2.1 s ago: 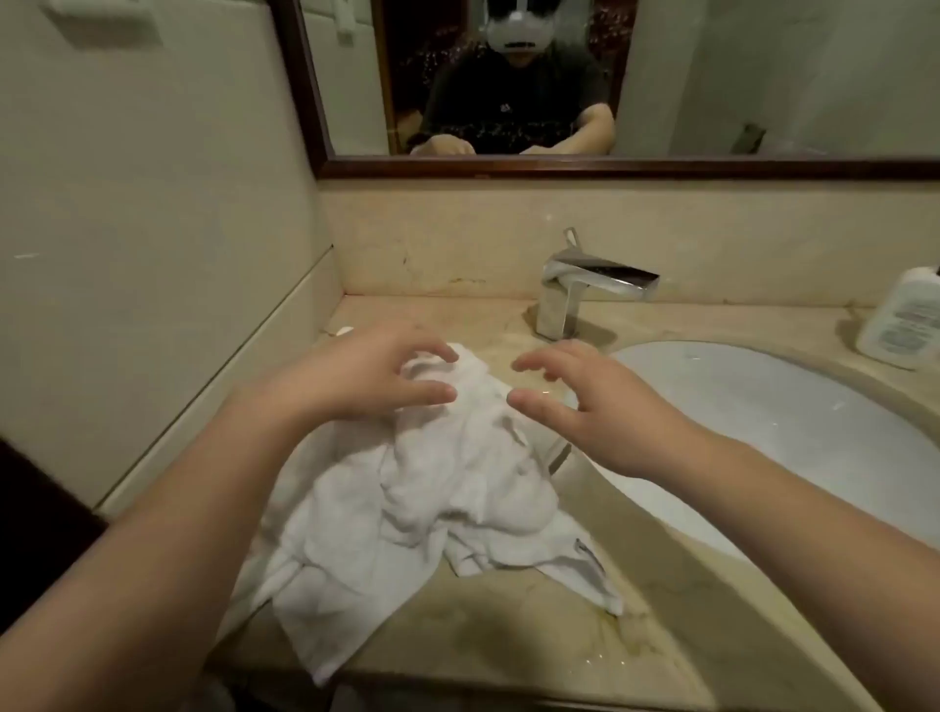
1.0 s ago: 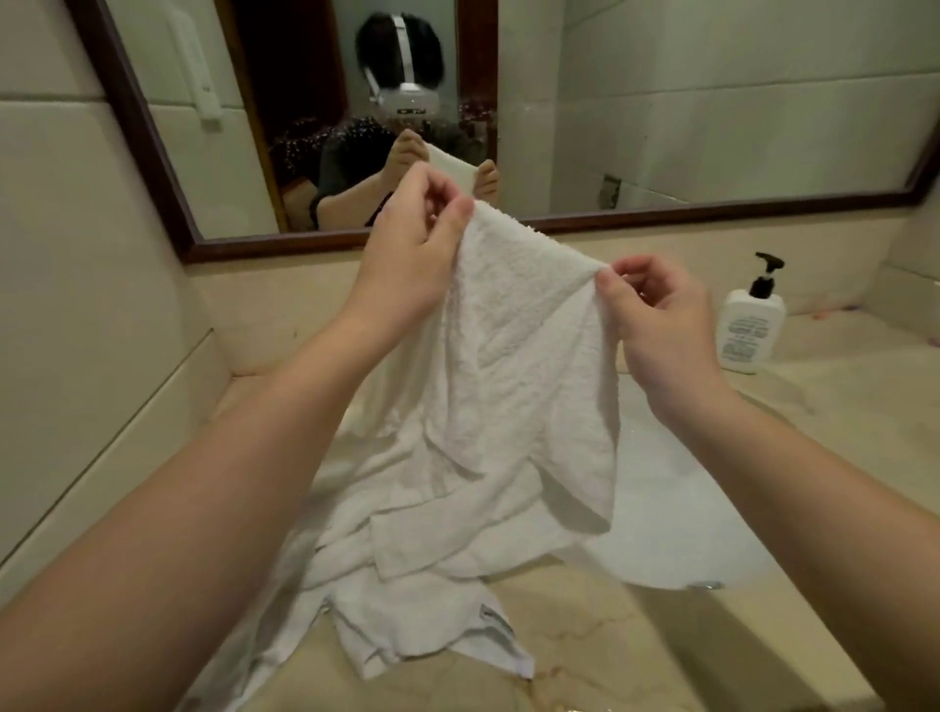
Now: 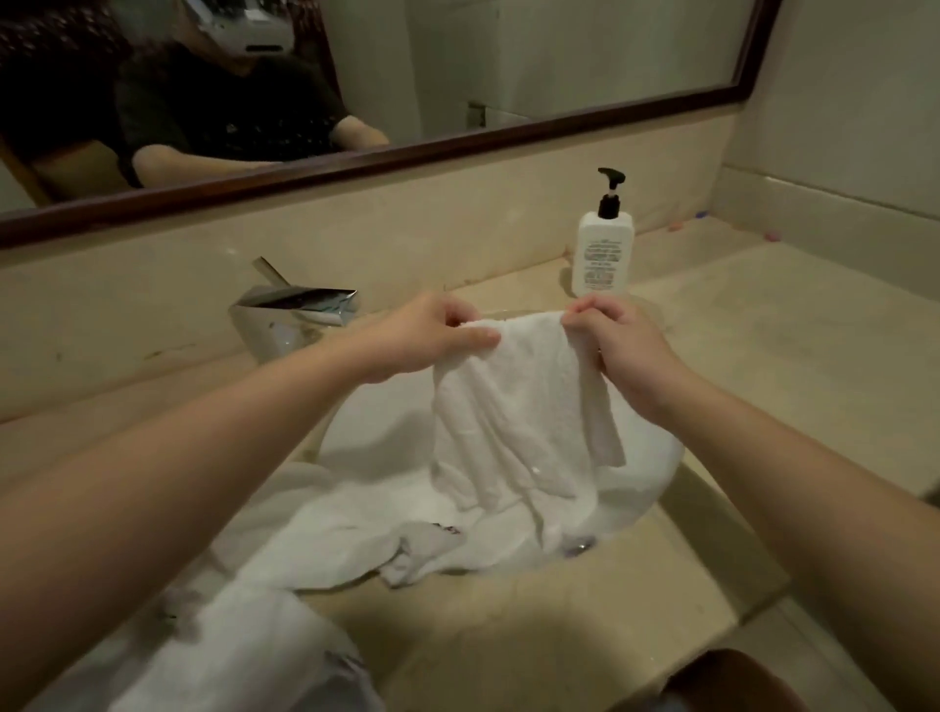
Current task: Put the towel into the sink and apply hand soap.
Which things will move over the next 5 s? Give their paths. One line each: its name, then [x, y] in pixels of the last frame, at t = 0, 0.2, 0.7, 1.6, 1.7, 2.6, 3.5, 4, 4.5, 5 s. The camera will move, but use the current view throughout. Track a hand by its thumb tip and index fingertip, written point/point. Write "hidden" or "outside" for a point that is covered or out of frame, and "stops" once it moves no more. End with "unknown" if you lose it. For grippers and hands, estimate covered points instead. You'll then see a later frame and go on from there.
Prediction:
white towel with red flower logo: [492, 462] [474, 465] [408, 518] [463, 445] [485, 431] [509, 463] stops
white soap bottle with black pump: [602, 250] [602, 250] [602, 250] [602, 250] [602, 250] [602, 250] [594, 252] [517, 313] [544, 351] [552, 399]
left hand: [499, 330]/[482, 347] [472, 339]/[458, 363] [376, 485]/[362, 491] [414, 372]/[403, 400] [440, 339]/[437, 361] [465, 340]/[469, 339] [494, 339]/[491, 329] [533, 356]/[498, 307] [550, 379]/[553, 360] [570, 431]/[572, 404]
right hand: [567, 314]/[569, 323] [546, 340]/[546, 348] [428, 483]/[432, 491] [488, 379]/[490, 380] [515, 353]/[516, 352] [548, 323]/[554, 335] [579, 261]/[608, 244] [496, 310]/[526, 312] [532, 342]/[580, 248] [532, 400]/[531, 302]

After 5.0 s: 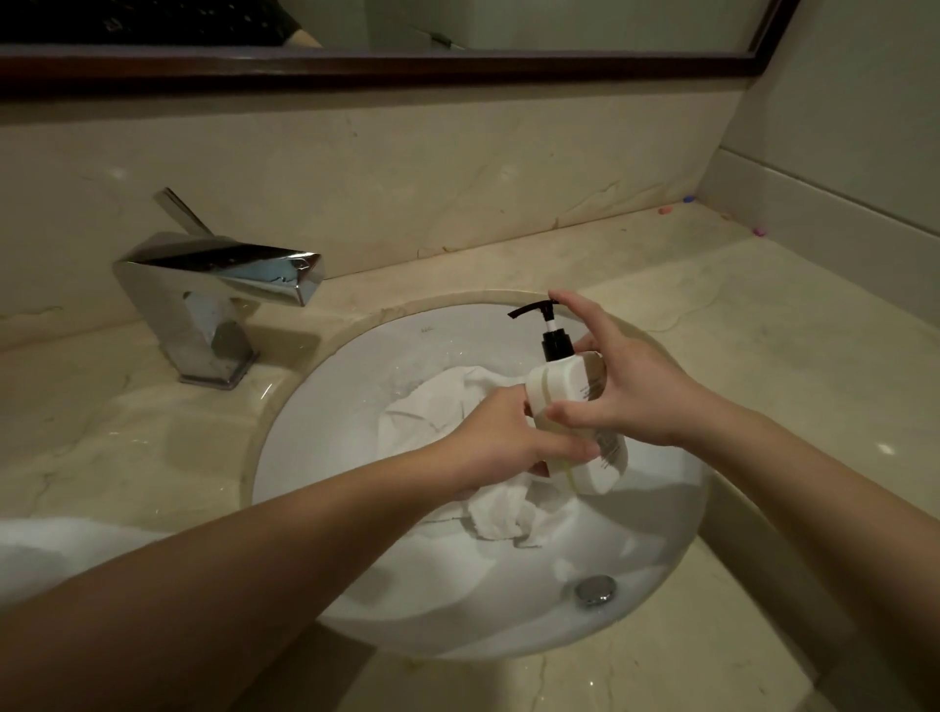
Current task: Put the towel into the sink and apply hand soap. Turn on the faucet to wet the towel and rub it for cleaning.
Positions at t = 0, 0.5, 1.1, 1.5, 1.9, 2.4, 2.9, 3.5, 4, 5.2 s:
white soap bottle with black pump: [573, 411] [574, 417] [566, 339] [608, 250] [615, 235] stops
left hand: [590, 449]/[594, 417] [593, 448]/[589, 422] [568, 387]/[562, 337] [605, 290]/[604, 246] [605, 267]/[596, 231] [598, 283]/[577, 252] [413, 401]/[389, 406] [293, 346]/[276, 381] [321, 360]/[304, 382] [446, 426]/[430, 418]
right hand: [545, 409]/[551, 285] [548, 406]/[539, 302] [547, 336]/[569, 311] [590, 248]/[612, 228] [598, 226]/[628, 218] [620, 248]/[659, 225] [406, 322]/[416, 320] [195, 205]/[258, 240] [188, 228]/[261, 243] [465, 402]/[495, 413]

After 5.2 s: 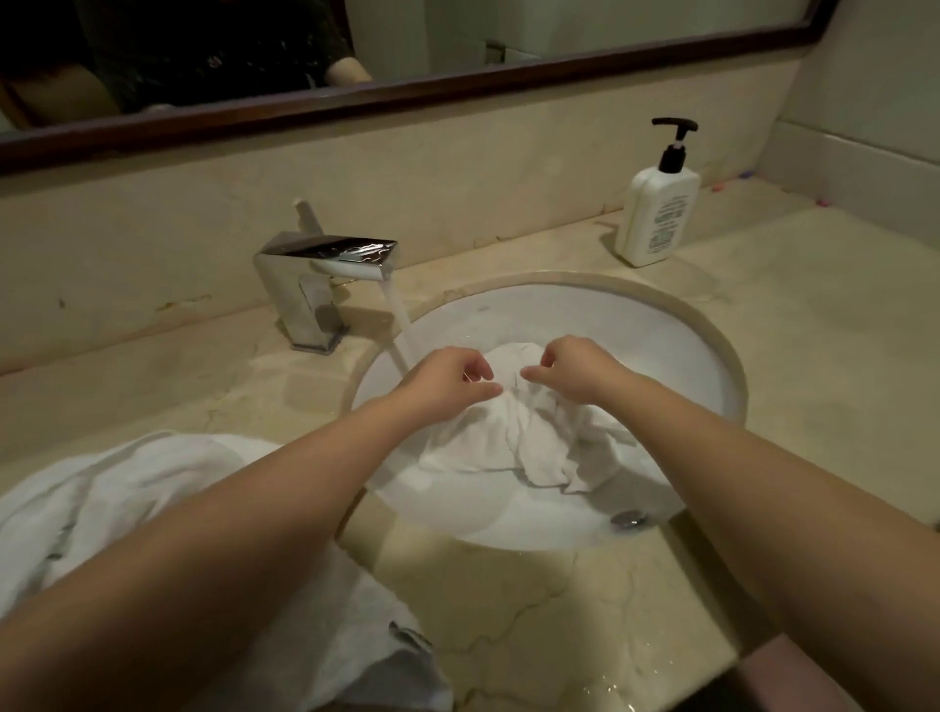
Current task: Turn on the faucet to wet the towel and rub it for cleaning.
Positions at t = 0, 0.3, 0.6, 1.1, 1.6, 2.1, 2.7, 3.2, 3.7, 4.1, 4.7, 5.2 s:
white towel with red flower logo: [526, 426] [524, 429] [522, 434] [508, 399] [493, 411] [485, 409] [488, 411] [480, 412] [482, 411] [471, 417] [466, 405] [460, 405]
left hand: [500, 386]/[486, 380] [506, 389]/[499, 362] [491, 387]/[484, 378] [450, 278]/[453, 301] [402, 288]/[406, 312] [461, 311]/[456, 324] [443, 294]/[450, 318] [419, 280]/[402, 298] [443, 311]/[441, 327] [430, 288]/[421, 310] [390, 282]/[386, 319] [373, 306]/[377, 327]
right hand: [516, 366]/[544, 377] [536, 406]/[548, 410] [529, 382]/[544, 391] [503, 314]/[519, 334] [486, 352]/[516, 365] [448, 308]/[456, 327] [474, 307]/[471, 327] [474, 324]/[481, 359] [448, 286]/[456, 327] [439, 364]/[458, 377] [446, 337]/[475, 359] [446, 325]/[451, 361]

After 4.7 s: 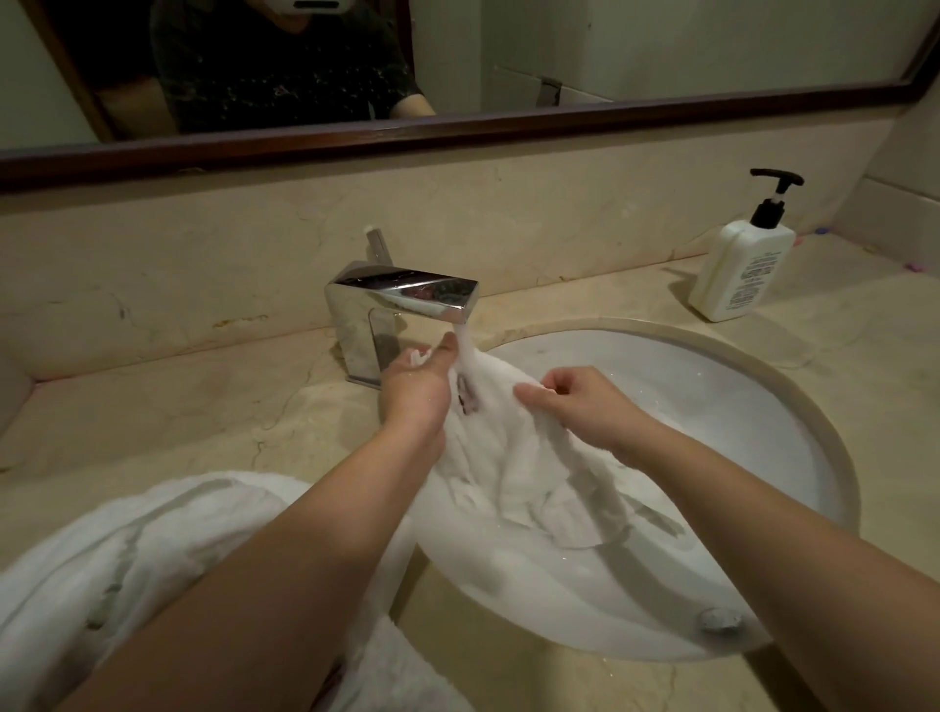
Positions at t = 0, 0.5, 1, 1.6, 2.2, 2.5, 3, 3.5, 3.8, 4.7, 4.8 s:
white towel with red flower logo: [521, 455] [513, 456] [506, 418] [511, 432] [505, 444] [496, 432] [499, 428] [506, 437] [527, 441] [604, 445] [606, 430]
left hand: [460, 321]/[445, 355] [438, 343]/[439, 365] [417, 327]/[424, 353] [427, 333]/[429, 350] [483, 358]/[478, 366] [456, 346]/[450, 362] [457, 347]/[452, 359] [464, 339]/[451, 356] [514, 349]/[490, 357] [589, 352]/[574, 385] [595, 355]/[590, 368]
right hand: [514, 384]/[542, 410] [517, 372]/[515, 410] [505, 294]/[505, 330] [514, 314]/[507, 343] [514, 298]/[471, 366] [518, 262]/[488, 321] [421, 206]/[384, 264] [441, 219]/[392, 264] [520, 306]/[511, 351] [658, 362]/[644, 373] [689, 339]/[667, 351]

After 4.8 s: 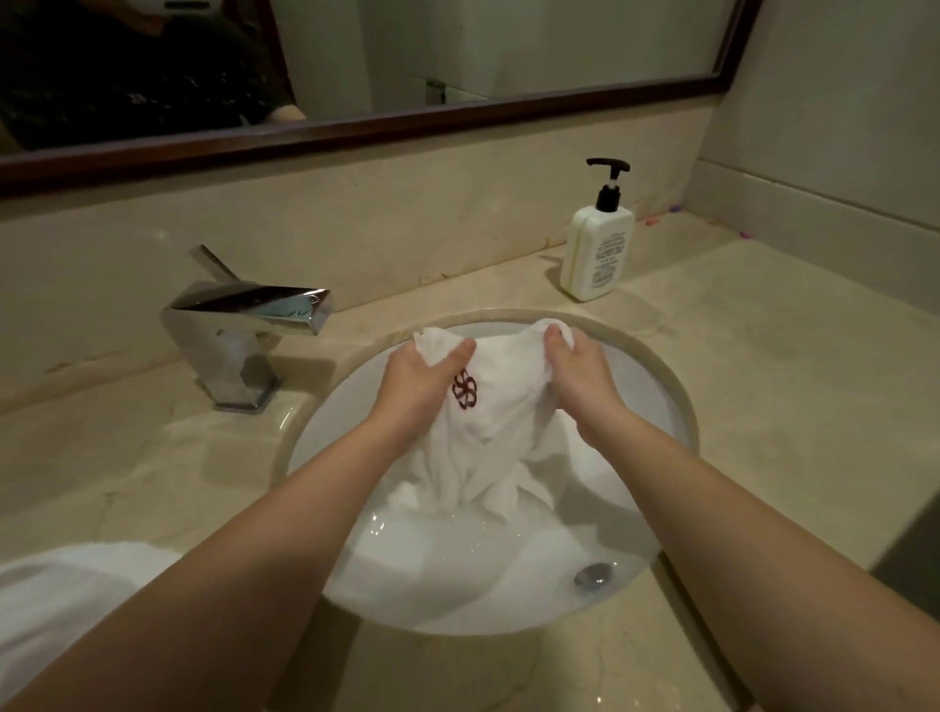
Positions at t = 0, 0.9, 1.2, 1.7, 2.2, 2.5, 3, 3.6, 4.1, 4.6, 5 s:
white towel with red flower logo: [488, 418] [499, 416] [505, 420] [510, 425] [517, 433] [509, 428] [496, 403] [506, 421] [487, 439] [510, 425] [497, 437]
left hand: [466, 348]/[463, 362] [460, 308]/[443, 365] [432, 306]/[451, 354] [476, 319]/[487, 363] [501, 329]/[523, 366] [486, 321]/[505, 353] [455, 305]/[457, 341] [490, 312]/[508, 347] [493, 332]/[505, 360] [501, 316]/[517, 348] [485, 323]/[500, 354]
right hand: [549, 321]/[537, 335] [572, 302]/[544, 329] [522, 333]/[530, 342] [537, 302]/[536, 355] [532, 300]/[519, 349] [524, 315]/[517, 366] [541, 313]/[543, 341] [510, 308]/[505, 361] [497, 318]/[489, 378] [521, 298]/[503, 352] [521, 305]/[507, 357]

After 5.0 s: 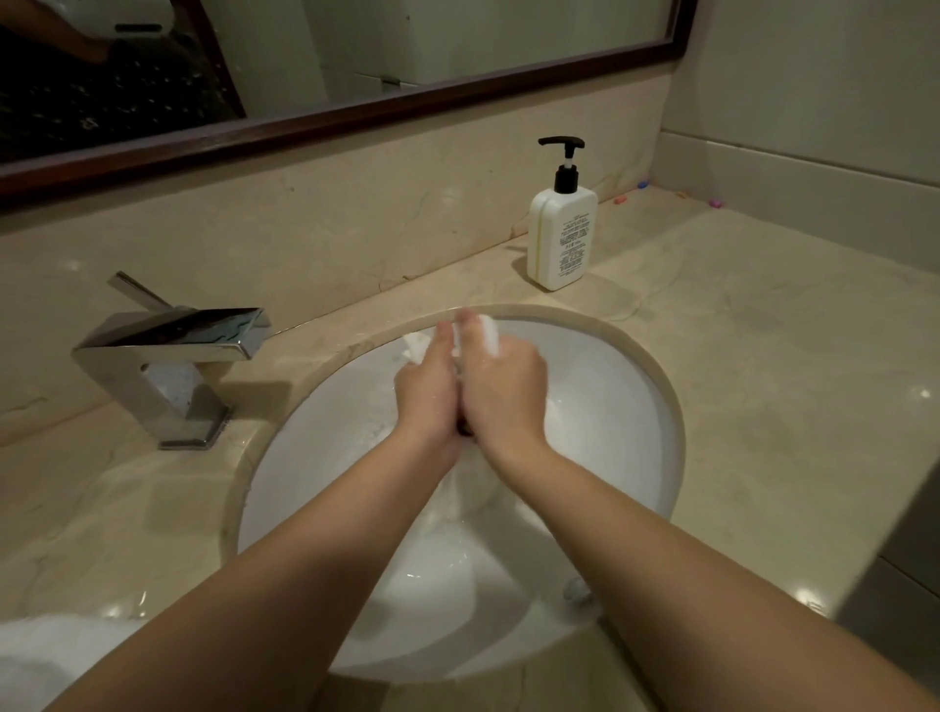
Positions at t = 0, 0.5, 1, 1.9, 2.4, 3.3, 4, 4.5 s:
white towel with red flower logo: [467, 448] [485, 444] [482, 449] [468, 431] [479, 452] [465, 478] [482, 442] [475, 438]
left hand: [445, 325]/[464, 356] [457, 321]/[492, 357] [466, 331]/[490, 362] [415, 324]/[438, 363] [467, 335]/[482, 367] [451, 340]/[477, 366] [459, 330]/[495, 357] [448, 357]/[457, 377]
right hand: [477, 303]/[468, 361] [481, 311]/[468, 361] [486, 312]/[472, 365] [499, 314]/[498, 366] [479, 320]/[471, 366] [460, 319]/[452, 364] [481, 311]/[479, 361] [505, 340]/[516, 360]

